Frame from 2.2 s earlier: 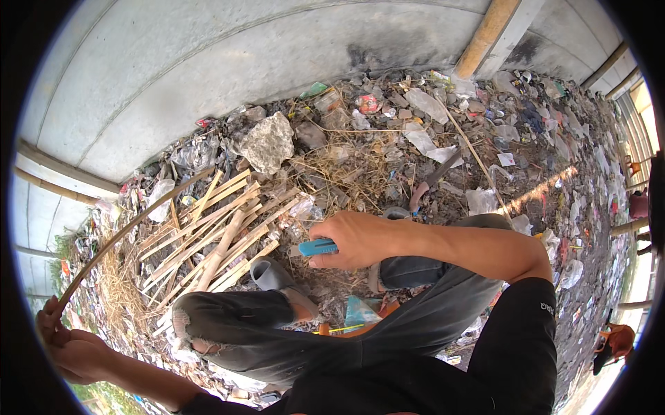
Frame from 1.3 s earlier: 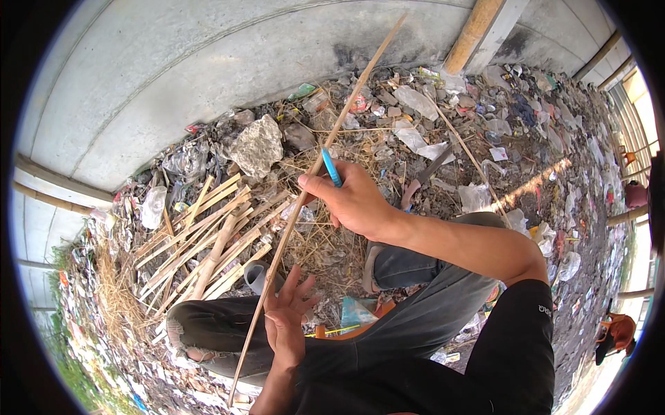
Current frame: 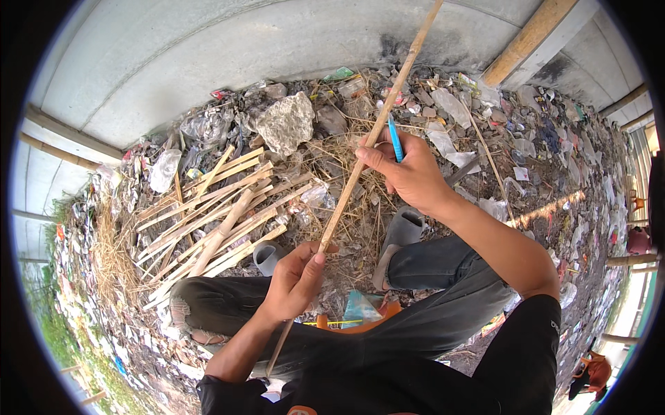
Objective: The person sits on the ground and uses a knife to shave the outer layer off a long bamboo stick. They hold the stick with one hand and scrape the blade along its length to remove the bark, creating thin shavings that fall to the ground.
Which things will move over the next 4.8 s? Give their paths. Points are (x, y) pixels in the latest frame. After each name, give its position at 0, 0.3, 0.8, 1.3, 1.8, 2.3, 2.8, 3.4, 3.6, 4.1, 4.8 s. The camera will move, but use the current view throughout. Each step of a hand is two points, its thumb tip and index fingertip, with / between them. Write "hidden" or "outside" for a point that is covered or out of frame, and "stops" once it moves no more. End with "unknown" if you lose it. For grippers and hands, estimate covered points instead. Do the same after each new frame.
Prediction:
long thin bamboo strip: (349, 188) (335, 195) (315, 200) (319, 191) (313, 195) (309, 196) (322, 199) (345, 204) (315, 198) (312, 195) (348, 197)
blue utility knife: (397, 144) (371, 180) (326, 238) (410, 120) (357, 197) (353, 201) (330, 249) (416, 91) (450, 86) (324, 247) (405, 103)
left hand: (320, 256)/(332, 249) (314, 260)/(319, 234) (306, 253)/(309, 230) (302, 265)/(313, 240) (305, 249)/(311, 224) (303, 251)/(303, 224) (313, 260)/(308, 231) (314, 276)/(313, 246) (304, 268)/(304, 239) (308, 258)/(303, 227) (316, 280)/(316, 250)
right hand: (362, 151)/(362, 153) (347, 187)/(356, 189) (318, 243)/(341, 233) (402, 124)/(417, 148) (348, 210)/(366, 193) (341, 217)/(363, 202) (321, 259)/(351, 250) (401, 102)/(421, 127) (444, 95)/(455, 121) (318, 257)/(345, 243) (398, 113)/(418, 132)

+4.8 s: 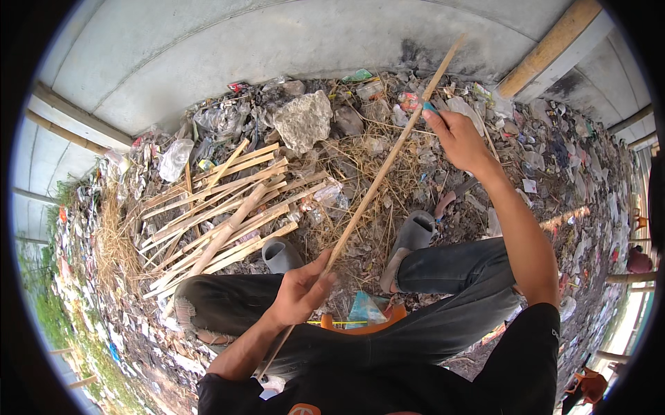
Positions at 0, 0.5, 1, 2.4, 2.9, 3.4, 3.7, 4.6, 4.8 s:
long thin bamboo strip: (369, 197) (340, 211) (336, 209) (365, 204) (343, 201) (340, 203) (335, 203) (338, 206) (354, 200)
blue utility knife: (430, 109) (374, 181) (361, 197) (429, 134) (367, 211) (368, 182) (350, 219) (376, 169) (412, 129)
left hand: (332, 278)/(332, 248) (324, 272)/(318, 249) (320, 272)/(318, 244) (325, 285)/(333, 251) (323, 264)/(326, 238) (316, 261)/(327, 242) (315, 256)/(328, 237) (316, 265)/(319, 241) (323, 267)/(327, 243)
right hand: (423, 118)/(439, 138) (361, 198)/(382, 205) (353, 210)/(374, 214) (402, 133)/(399, 142) (355, 222)/(375, 216) (361, 190)/(378, 201) (343, 225)/(368, 221) (373, 172)/(396, 183) (401, 131)/(420, 146)

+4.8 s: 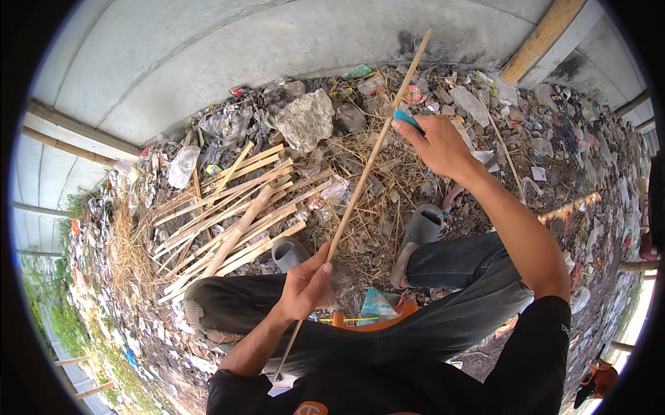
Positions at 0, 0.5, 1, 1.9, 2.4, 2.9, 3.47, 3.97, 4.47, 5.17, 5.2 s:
long thin bamboo strip: (355, 197) (362, 195) (397, 188) (379, 190) (356, 190) (349, 197) (352, 193) (348, 189) (344, 191) (339, 193) (338, 194)
blue utility knife: (408, 121) (431, 111) (464, 94) (441, 93) (390, 142) (378, 157) (396, 111) (373, 157) (357, 188) (358, 177) (367, 153)
left hand: (328, 265)/(331, 242) (326, 271)/(334, 246) (339, 284)/(352, 263) (339, 280)/(339, 256) (330, 275)/(328, 251) (326, 274)/(325, 251) (328, 275)/(325, 250) (327, 269)/(324, 245) (325, 261)/(323, 237) stops
right hand: (397, 124)/(418, 138) (406, 115)/(414, 127) (442, 86)/(447, 104) (433, 100)/(445, 119) (387, 138)/(405, 154) (375, 148)/(398, 166) (388, 122)/(406, 142) (369, 161)/(387, 177) (357, 188)/(375, 195) (353, 175)/(375, 189) (352, 179)/(373, 192)

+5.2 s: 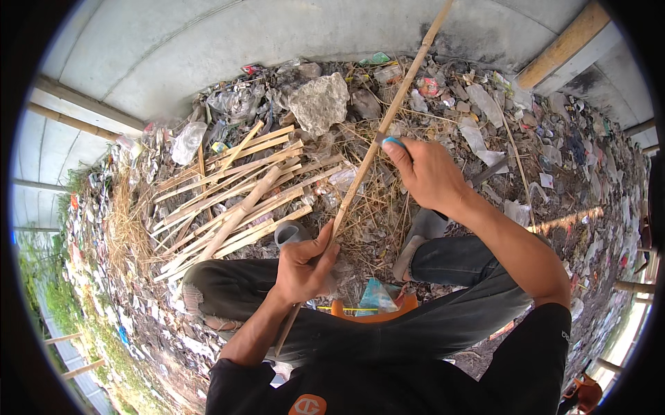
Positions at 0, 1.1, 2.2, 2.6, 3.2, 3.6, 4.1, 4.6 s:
long thin bamboo strip: (356, 181) (375, 181) (367, 181) (369, 175) (368, 179) (367, 176) (361, 176) (359, 177)
blue utility knife: (393, 142) (385, 193) (407, 120) (398, 138) (413, 105) (401, 126) (368, 187) (384, 154)
left hand: (335, 251)/(333, 225) (346, 252)/(343, 227) (334, 254)/(344, 233) (335, 251)/(344, 231) (332, 251)/(341, 230) (334, 255)/(338, 238) (332, 250)/(337, 226) (331, 250)/(339, 228)
right hand: (376, 167)/(394, 183) (368, 212)/(382, 215) (396, 141)/(411, 158) (399, 140)/(410, 156) (397, 130)/(410, 152) (393, 142)/(409, 158) (370, 185)/(385, 194) (385, 160)/(390, 179)

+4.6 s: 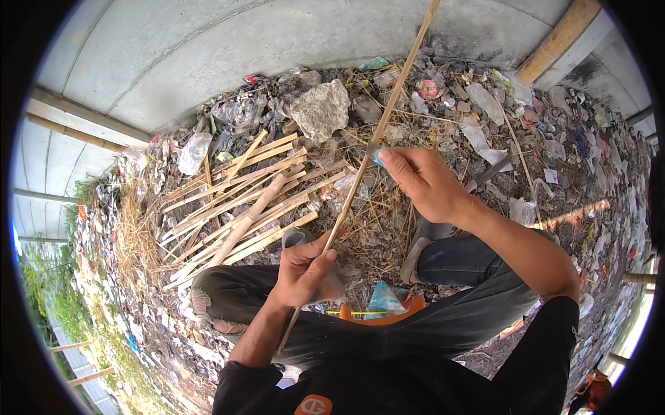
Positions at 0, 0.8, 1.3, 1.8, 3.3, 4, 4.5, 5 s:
blue utility knife: (379, 157) (377, 147) (362, 194) (371, 160) (379, 168) (373, 161) (386, 187) (378, 209)
left hand: (333, 252)/(341, 231) (328, 251)/(343, 237) (331, 243)/(345, 230) (330, 248)/(346, 236) (340, 255)/(344, 223) (334, 251)/(338, 219) (340, 257)/(338, 221) (340, 249)/(329, 216)
right hand: (379, 162)/(387, 180) (377, 151)/(392, 168) (364, 181)/(383, 193) (372, 161)/(389, 180) (377, 174)/(392, 184) (365, 180)/(382, 192) (362, 197)/(387, 216) (365, 220)/(380, 212)

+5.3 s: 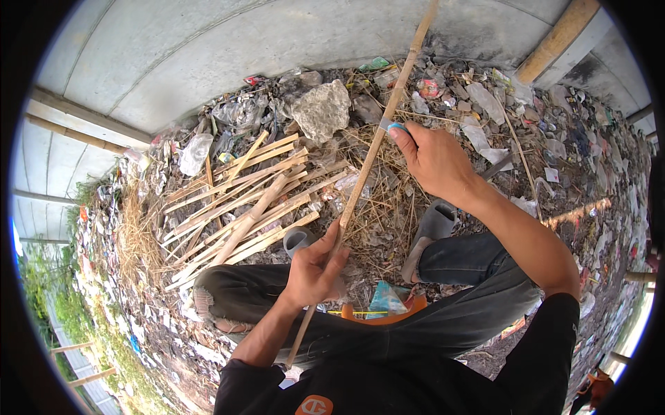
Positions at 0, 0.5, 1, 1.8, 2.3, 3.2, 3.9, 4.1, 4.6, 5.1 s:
long thin bamboo strip: (361, 182) (353, 181) (368, 181) (387, 173) (373, 179) (352, 177) (349, 182) (355, 179) (369, 182) (379, 179)
blue utility knife: (397, 129) (372, 172) (421, 100) (479, 87) (439, 76) (364, 184) (358, 193) (356, 211) (385, 180) (434, 124)
left hand: (345, 254)/(337, 221) (340, 256)/(335, 224) (339, 268)/(338, 234) (341, 273)/(343, 238) (337, 269)/(339, 236) (339, 253)/(336, 218) (340, 248)/(336, 210) (340, 251)/(336, 215) (345, 261)/(344, 224) (346, 270)/(349, 232)
right hand: (390, 145)/(409, 154) (375, 161)/(393, 175) (422, 93)/(435, 119) (470, 55)/(477, 93) (435, 79)/(446, 106) (370, 167)/(386, 179) (357, 199)/(377, 203) (359, 203)/(378, 208) (356, 196)/(371, 189) (403, 120)/(401, 138)

